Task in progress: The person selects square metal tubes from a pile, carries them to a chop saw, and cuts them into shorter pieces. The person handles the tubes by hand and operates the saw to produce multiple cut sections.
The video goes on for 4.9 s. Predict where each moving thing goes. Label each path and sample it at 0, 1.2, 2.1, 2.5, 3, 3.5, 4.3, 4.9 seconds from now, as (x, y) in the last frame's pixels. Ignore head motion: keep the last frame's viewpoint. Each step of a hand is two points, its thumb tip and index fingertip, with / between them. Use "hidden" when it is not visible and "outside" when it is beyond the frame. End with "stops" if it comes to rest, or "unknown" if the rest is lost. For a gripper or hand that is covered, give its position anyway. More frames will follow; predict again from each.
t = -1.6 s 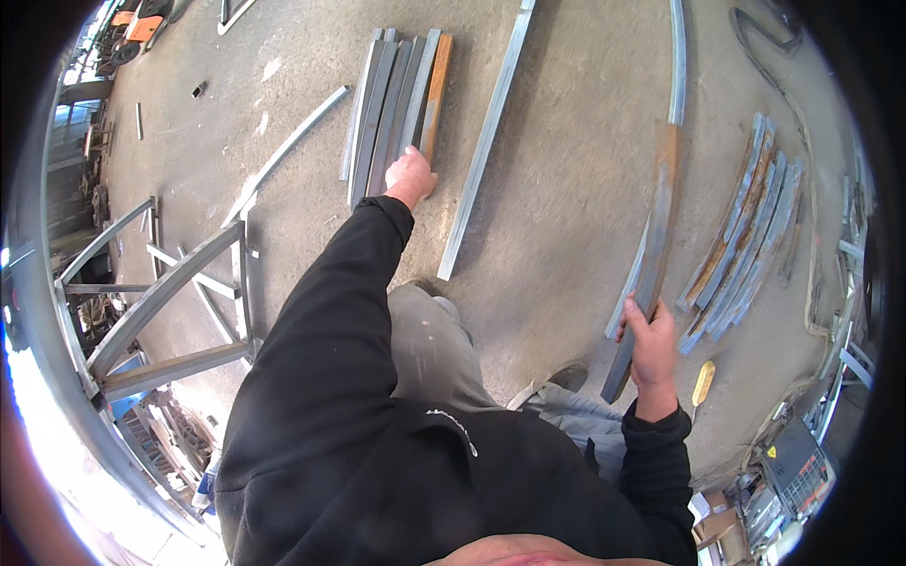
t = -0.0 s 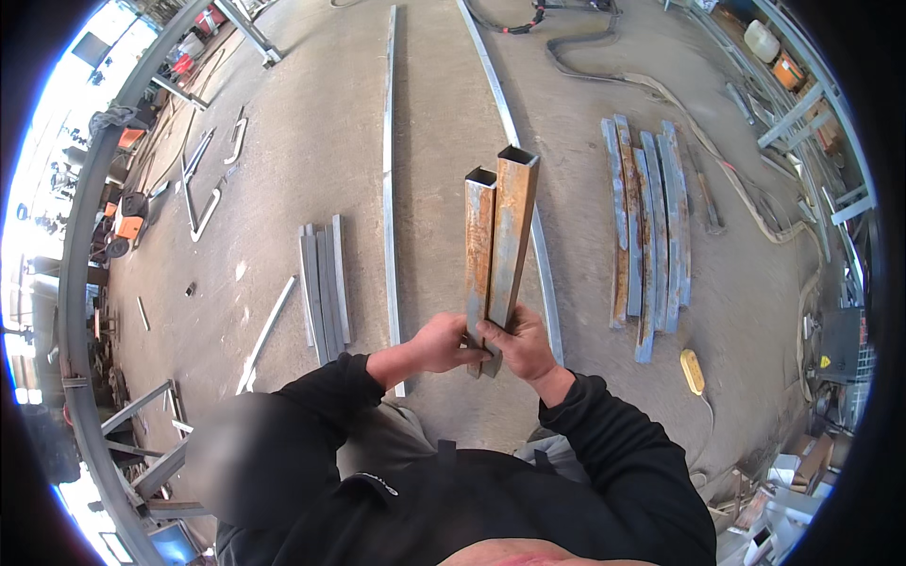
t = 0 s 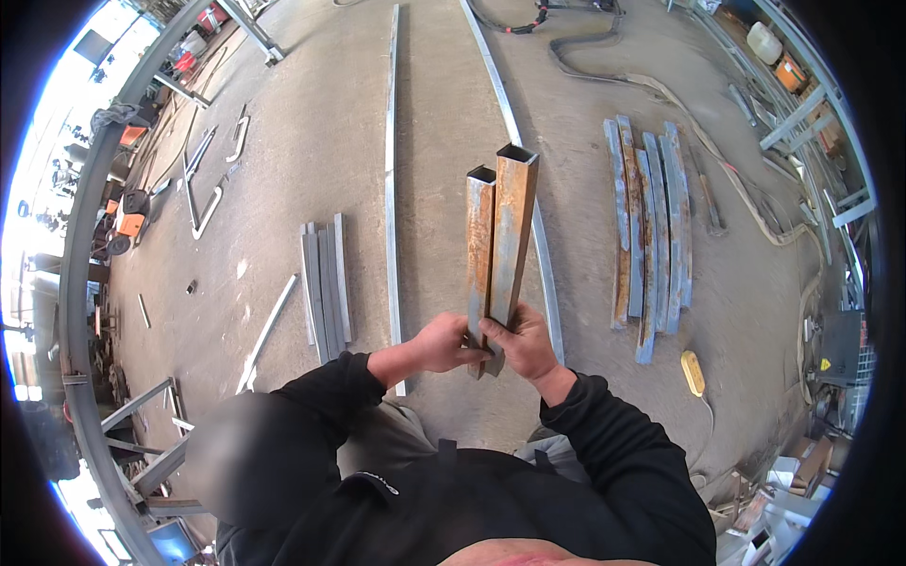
bunch of rusty square steel tubes: (497, 255) (524, 298) (506, 313) (503, 309) (505, 310) (506, 313) (500, 307) (508, 265)
grey square steel tube with rust streak: hidden hidden (329, 288) (332, 273) (348, 270) (344, 273) (349, 250) (508, 307)
grey square steel tube: hidden hidden (309, 300) (323, 305) (341, 303) (341, 308) (324, 255) (460, 281)
left hand: (478, 356)/(481, 341) (340, 337)/(318, 335) (331, 320)/(334, 325) (320, 285)/(353, 289) (334, 272)/(372, 283) (327, 271)/(371, 281) (372, 298)/(378, 274) (422, 356)/(430, 323)
right hand: (483, 322)/(482, 310) (512, 321)/(513, 308) (500, 330)/(496, 322) (496, 329)/(492, 318) (498, 329)/(496, 320) (500, 330)/(496, 321) (494, 336)/(491, 322) (481, 322)/(476, 283)

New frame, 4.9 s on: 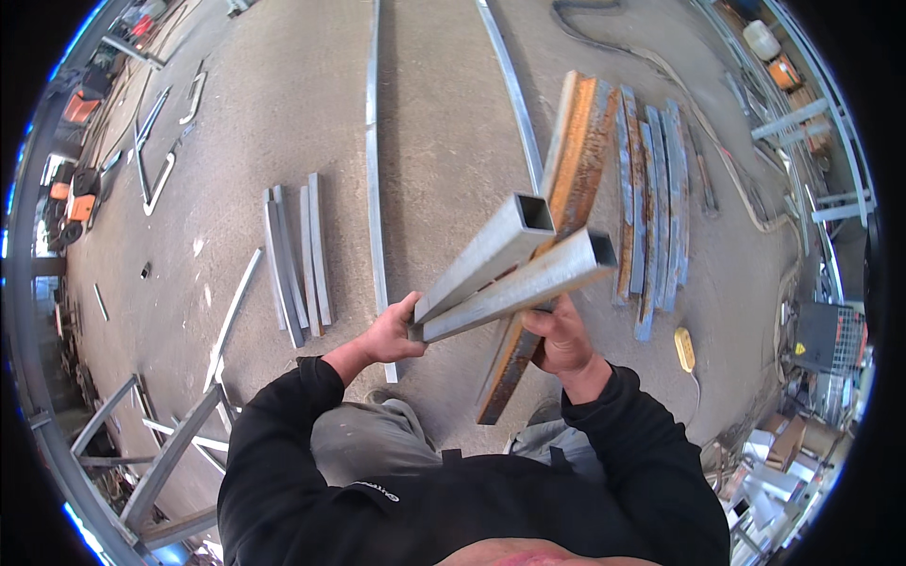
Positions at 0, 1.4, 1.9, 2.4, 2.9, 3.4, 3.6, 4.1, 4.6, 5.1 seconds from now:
bunch of rusty square steel tubes: (552, 248) (512, 255) (521, 269) (554, 279) (544, 278) (530, 294) (508, 311) (504, 310) (511, 305) (519, 309)
grey square steel tube with rust streak: (521, 286) (483, 259) (496, 260) (537, 270) (526, 282) (518, 292) (489, 307) (484, 310) (494, 309) (501, 314)
grey square steel tube: (478, 260) (468, 265) (479, 253) (401, 256) (333, 302) (334, 313) stops
left hand: (423, 344)/(431, 304) (436, 370)/(456, 318) (454, 377)/(448, 328) (397, 320)/(392, 309) (352, 361)/(336, 352) (306, 326)/(298, 328) (298, 315)/(288, 326) (298, 325)/(288, 320) (301, 339)/(290, 326) (307, 342)/(299, 334)
right hand: (524, 318)/(507, 266) (475, 321)/(483, 280) (470, 316)/(498, 279) (527, 299)/(532, 275) (521, 305)/(524, 290) (507, 319)/(511, 296) (486, 328)/(495, 307) (484, 335)/(488, 310) (488, 333)/(493, 310) (498, 337)/(503, 316)

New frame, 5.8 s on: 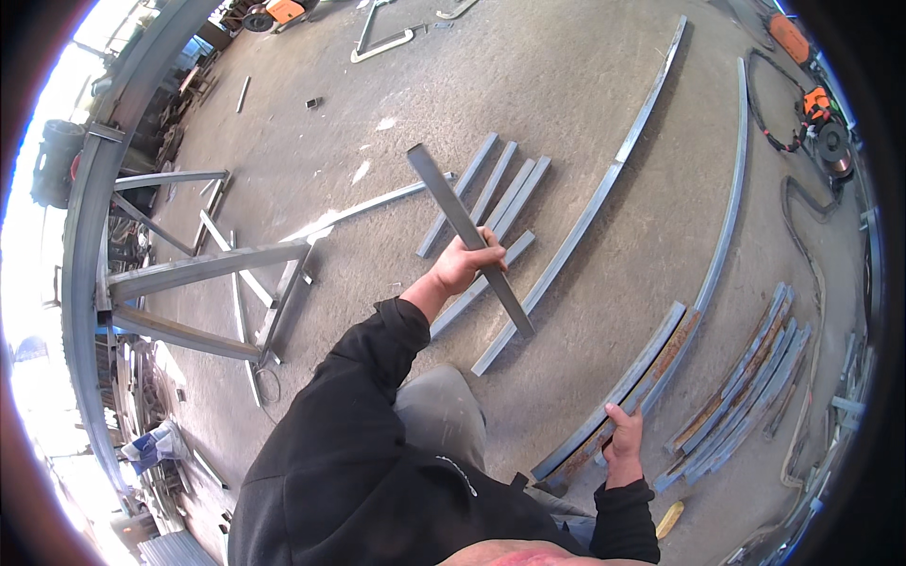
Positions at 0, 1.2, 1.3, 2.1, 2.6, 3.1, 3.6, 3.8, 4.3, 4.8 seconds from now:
bunch of rusty square steel tubes: (633, 398) (627, 381) (627, 381) (650, 400) (651, 385) (673, 385) (678, 390) (679, 398) (687, 400) (690, 407)
grey square steel tube with rust streak: (619, 392) (609, 373) (608, 373) (644, 393) (644, 376) (663, 380) (668, 382) (671, 390) (675, 392) (679, 401)
grey square steel tube: (477, 287) (477, 287) (477, 287) (477, 287) (477, 287) (477, 287) (479, 287) (493, 286) (540, 292) (531, 247)
dark grey square steel tube: (469, 238) (548, 294) (553, 296) (621, 372) (605, 370) (622, 378) (624, 384) (626, 391) (628, 392) (627, 402)
left hand: (501, 260)/(498, 253) (558, 348)/(573, 333) (560, 352)/(582, 335) (634, 370)/(637, 369) (605, 406)/(617, 349) (502, 312)/(499, 289) (457, 323)/(449, 307) (458, 335)/(460, 315) (497, 331)/(507, 314) (532, 255)/(531, 266)
right hand: (608, 407)/(621, 387) (584, 415)/(610, 386) (581, 415)/(609, 384) (591, 431)/(611, 391) (615, 416)/(623, 375) (628, 417)/(643, 373) (633, 419)/(647, 380) (632, 427)/(649, 386) (629, 432)/(650, 388) (634, 437)/(654, 395)

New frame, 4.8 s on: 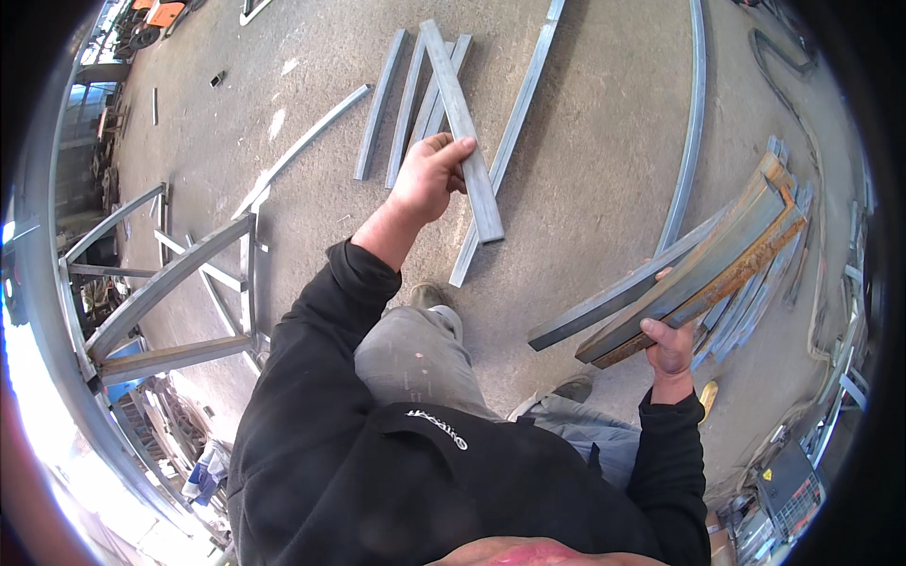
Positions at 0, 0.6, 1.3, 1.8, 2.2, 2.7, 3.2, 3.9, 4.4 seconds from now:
bunch of rusty square steel tubes: (708, 283) (698, 283) (689, 274) (684, 281) (671, 274) (657, 285) (656, 277) (701, 244) (724, 299)
bunch of grey square steel tubes: (411, 108) (411, 108) (411, 108) (411, 108) (411, 108) (411, 108) (404, 96) (453, 106) (772, 26)
grey square steel tube with rust streak: (692, 277) (684, 272) (674, 265) (670, 273) (654, 268) (641, 275) (641, 273) (683, 236) (699, 290)
grey square steel tube: (462, 127) (453, 138) (439, 137) (381, 113) (412, 114) (420, 96) (417, 93) hidden hidden
dark grey square steel tube: (630, 287) (623, 292) (614, 294) (612, 294) (591, 298) (583, 299) (585, 301) (620, 271) (690, 296)
left hand: (467, 137)/(471, 150) (439, 113)/(477, 126) (420, 112)/(482, 110) (393, 140)/(385, 133) (415, 156)/(397, 150) (434, 163)/(384, 115) (428, 160)/(385, 116) (422, 159)/(428, 148) (431, 302)/(476, 236)
right hand: (648, 327)/(661, 273) (639, 330)/(653, 278) (634, 328)/(647, 275) (633, 329)/(646, 273) (619, 321)/(632, 267) (608, 318)/(621, 272) (609, 321)/(624, 274) (646, 300)/(663, 245) (659, 369)/(695, 289)

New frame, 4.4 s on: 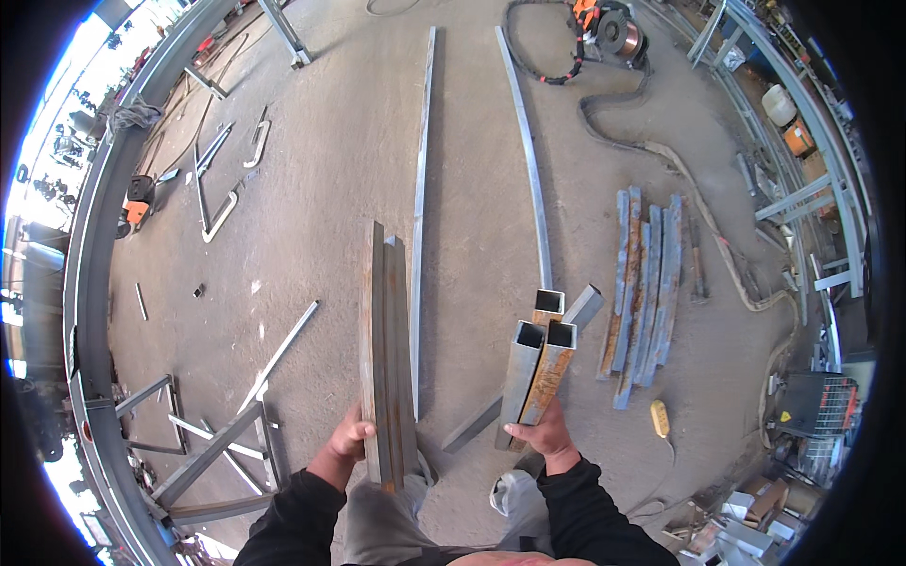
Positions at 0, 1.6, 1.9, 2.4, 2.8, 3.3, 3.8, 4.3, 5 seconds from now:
bunch of rusty square steel tubes: (539, 375) (711, 3) outside outside outside outside outside outside outside
bunch of grey square steel tubes: (386, 361) outside outside outside outside outside outside outside outside
grey square steel tube with rust streak: (518, 379) outside outside outside outside outside outside outside outside
dark grey square steel tube: (512, 385) (687, 12) outside outside outside outside outside outside outside
left hand: (373, 430)/(395, 397) (275, 31)/(317, 47) outside outside outside outside outside outside outside
right hand: (506, 428)/(518, 379) (703, 23)/(701, 20) outside outside outside outside outside outside outside

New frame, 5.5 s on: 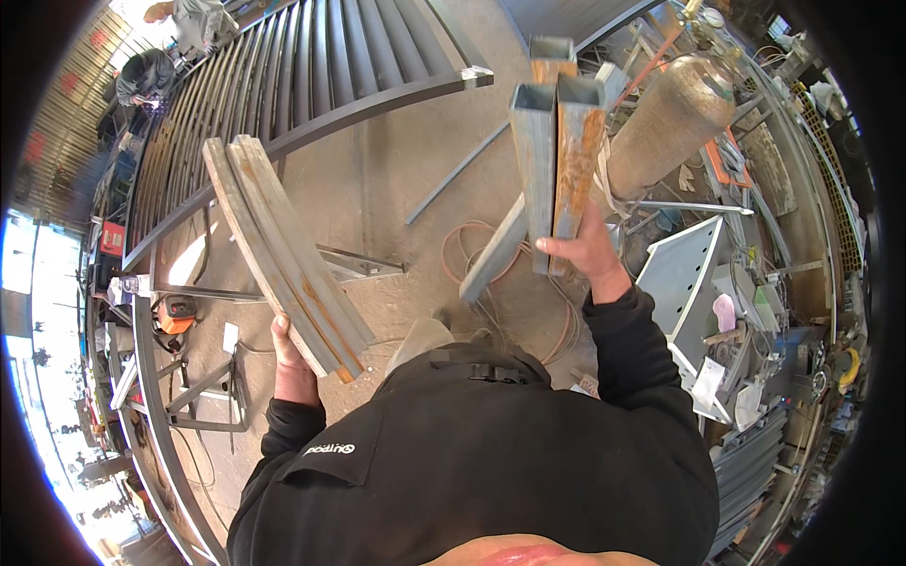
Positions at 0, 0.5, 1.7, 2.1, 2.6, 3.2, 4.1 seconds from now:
bunch of rusty square steel tubes: (562, 167) (589, 38) outside outside outside outside outside
bunch of grey square steel tubes: (282, 258) (302, 142) (332, 83) (325, 95) (328, 105) (325, 110) outside
grey square steel tube with rust streak: (537, 170) (572, 37) outside outside outside outside outside
dark grey square steel tube: (510, 231) (531, 73) outside outside outside (469, 3) outside
left hand: (278, 316)/(310, 284) (297, 180)/(322, 160) (354, 86)/(351, 101) (354, 101)/(355, 110) (364, 98)/(357, 119) (366, 102)/(358, 124) outside
right hand: (540, 241)/(545, 180) (557, 80)/(559, 54) outside outside outside outside outside

